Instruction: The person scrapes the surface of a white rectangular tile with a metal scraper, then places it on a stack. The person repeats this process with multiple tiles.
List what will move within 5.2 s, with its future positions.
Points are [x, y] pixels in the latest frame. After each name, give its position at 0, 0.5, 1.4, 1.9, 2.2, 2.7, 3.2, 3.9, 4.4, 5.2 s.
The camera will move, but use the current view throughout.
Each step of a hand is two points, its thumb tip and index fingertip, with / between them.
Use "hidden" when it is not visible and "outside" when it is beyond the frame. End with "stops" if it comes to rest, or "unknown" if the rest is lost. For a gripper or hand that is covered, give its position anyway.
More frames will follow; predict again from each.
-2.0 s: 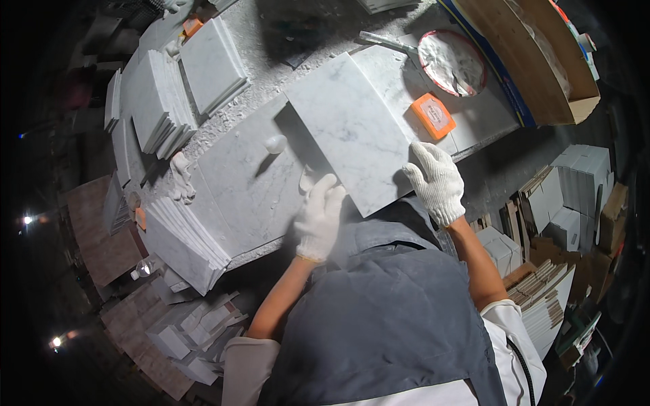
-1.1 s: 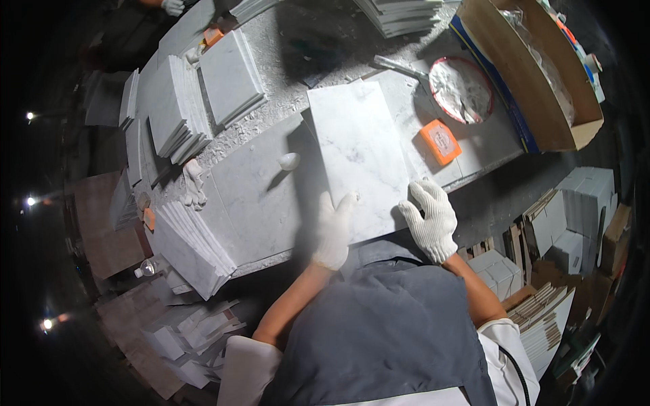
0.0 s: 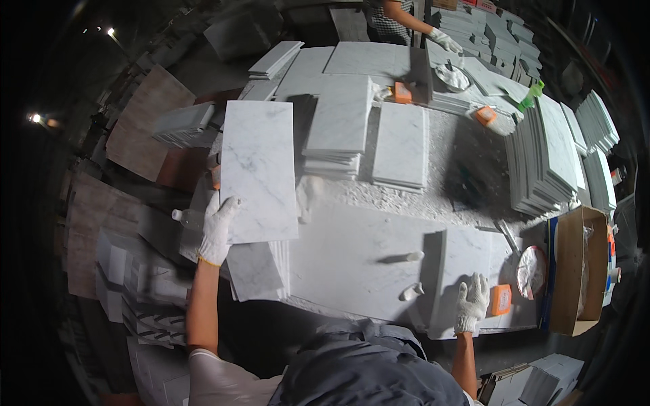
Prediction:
white marble tile: [260, 171] [274, 140] [250, 103] stops
left hand: [235, 198]/[238, 190] [254, 141]/[254, 140] [250, 108]/[246, 105] [429, 318]/[445, 306] [444, 353]/[456, 338] [479, 249]/[480, 220] [444, 330]/[450, 305] [420, 330]/[417, 329] [432, 329]/[427, 329] [427, 328]/[431, 322]
right hand: [464, 286]/[476, 275] [470, 290]/[478, 283] [470, 292]/[477, 285] [456, 285]/[462, 278] [465, 327]/[470, 320] [474, 356]/[479, 348] [476, 347]/[481, 340] [525, 289]/[534, 284] [525, 292]/[528, 286] [522, 288]/[521, 284]

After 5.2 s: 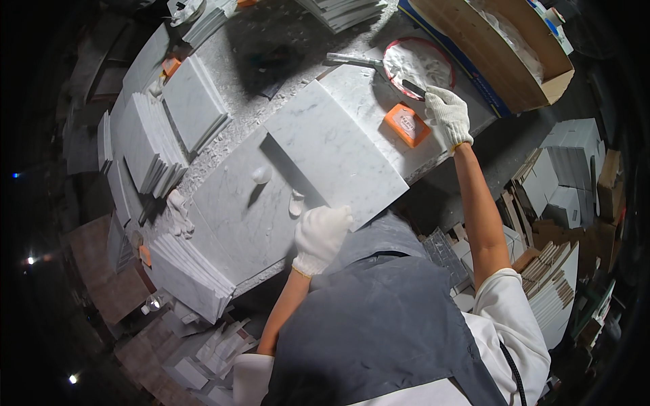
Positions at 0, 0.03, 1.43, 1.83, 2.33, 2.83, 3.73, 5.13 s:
flat metal scraper blade: [416, 89] [417, 89] [390, 161] [385, 179] [370, 187] [365, 176] [374, 186] [379, 174]
small translucent glue bottle: [261, 176] [261, 176] [261, 176] [261, 176] [259, 190] [276, 205] [301, 203] [333, 190]
left hand: [347, 222]/[345, 214] [347, 222]/[345, 214] [306, 212]/[296, 204] [272, 172]/[249, 167] [271, 187]/[254, 178] [289, 202]/[269, 192] [313, 206]/[296, 190] [324, 194]/[321, 181]
right hand: [427, 94]/[426, 90] [427, 94]/[426, 91] [402, 179]/[401, 164] [394, 197]/[388, 186] [378, 203]/[373, 184] [369, 191]/[361, 173] [386, 204]/[374, 187] [385, 193]/[385, 172]

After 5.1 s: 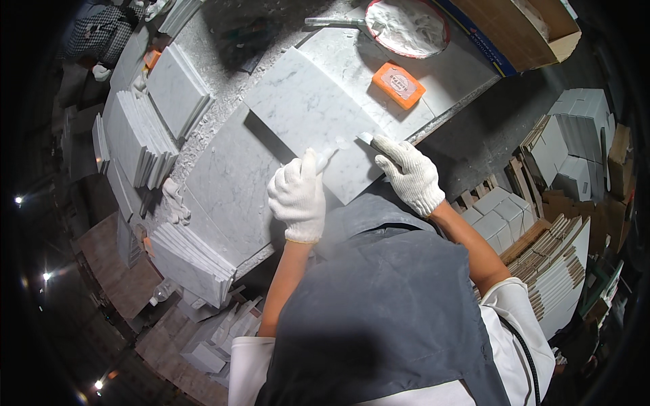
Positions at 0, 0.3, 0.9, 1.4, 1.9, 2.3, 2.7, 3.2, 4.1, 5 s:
flat metal scraper blade: [370, 140] [370, 140] [370, 140] [370, 140] [422, 62] [403, 46] [403, 46] [365, 139] [400, 75] [404, 45]
small translucent glue bottle: [322, 161] [323, 161] [323, 160] [323, 160] [290, 162] [283, 165] [280, 163] [284, 161] [280, 170] [281, 168]
left hand: [314, 166]/[308, 152] [317, 167]/[311, 154] [316, 166]/[309, 153] [318, 166]/[309, 151] [305, 167]/[282, 152] [297, 168]/[276, 157] [293, 166]/[271, 155] [298, 166]/[274, 155] [294, 175]/[273, 164] [294, 172]/[272, 163]
right hand: [378, 161]/[377, 138] [377, 160]/[376, 136] [377, 160]/[376, 137] [378, 161]/[376, 137] [421, 81]/[424, 64] [405, 51]/[401, 39] [409, 53]/[408, 41] [376, 148]/[370, 132] [407, 87]/[408, 69] [411, 50]/[409, 40]

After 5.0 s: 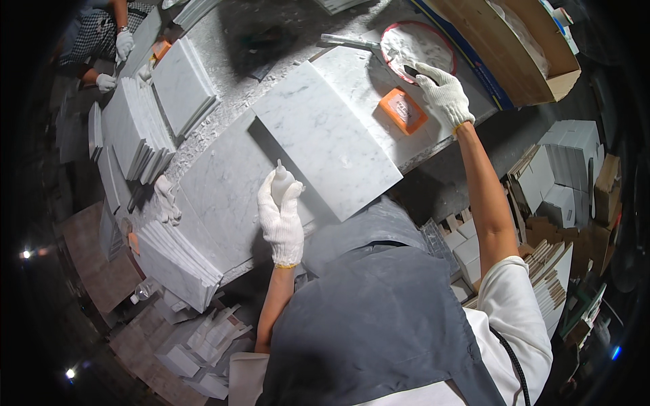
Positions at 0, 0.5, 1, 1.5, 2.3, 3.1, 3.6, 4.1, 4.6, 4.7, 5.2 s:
flat metal scraper blade: [412, 72] [394, 95] [320, 157] [321, 167] [320, 166] [314, 161] [351, 155] [359, 154] stops
small translucent glue bottle: [282, 180] [278, 188] [275, 195] [273, 196] [271, 194] [276, 192] [287, 182] [291, 176] stops
left hand: [295, 185]/[273, 173] [291, 190]/[270, 179] [288, 196]/[271, 186] [286, 198]/[271, 188] [282, 196]/[266, 187] [289, 196]/[268, 183] [291, 192]/[275, 175] [290, 186]/[277, 170] [286, 180]/[278, 171] [286, 180]/[277, 171] [287, 185]/[277, 169]
right hand: [418, 78]/[417, 68] [400, 105]/[395, 93] [330, 166]/[320, 155] [332, 181]/[323, 165] [333, 183]/[324, 168] [327, 177]/[322, 166] [358, 178]/[353, 156] [363, 172]/[363, 151] stops

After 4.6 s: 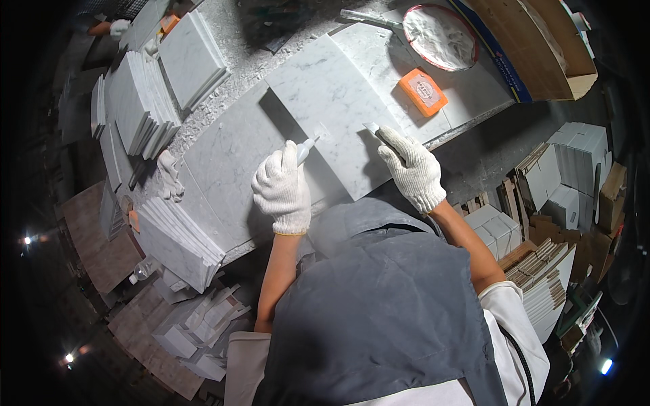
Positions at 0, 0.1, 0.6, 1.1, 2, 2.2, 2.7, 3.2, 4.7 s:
flat metal scraper blade: [376, 131] [376, 131] [376, 130] [378, 129] [417, 138] [407, 134] [407, 145] [371, 134] [342, 131]
small translucent glue bottle: [304, 150] [304, 150] [304, 150] [298, 153] [250, 157] stops
left hand: [298, 156]/[289, 146] [298, 156]/[289, 145] [298, 161]/[288, 144] [299, 163]/[285, 147] [264, 177]/[235, 171] [358, 183]/[335, 150] [370, 175]/[368, 153] [352, 177]/[330, 178] [340, 181]/[334, 174]
right hand: [379, 151]/[380, 131] [379, 151]/[380, 131] [379, 149]/[380, 129] [385, 146]/[385, 127] [418, 152]/[412, 151] [412, 152]/[407, 150] [402, 164]/[412, 140] [371, 165]/[377, 131] [341, 155]/[338, 126]

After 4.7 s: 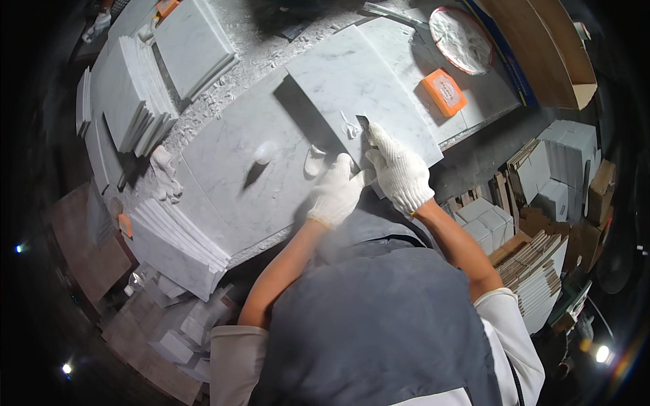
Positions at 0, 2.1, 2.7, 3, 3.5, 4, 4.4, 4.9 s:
flat metal scraper blade: [366, 127] [494, 167] [463, 60] [452, 56] [459, 59] [417, 134] [407, 139] [395, 185]
left hand: [356, 178]/[348, 171] [394, 200]/[402, 166] [392, 184]/[392, 169] [384, 183]/[384, 169] [382, 182]/[386, 161] [379, 177]/[380, 162] [376, 183]/[376, 165] [388, 180]/[378, 164]
right hand: [365, 152]/[361, 121] [490, 177]/[491, 172] [475, 75]/[477, 65] [463, 65]/[462, 58] [471, 69]/[469, 61] [438, 144]/[433, 134] [425, 157]/[426, 142] [398, 199]/[390, 187]

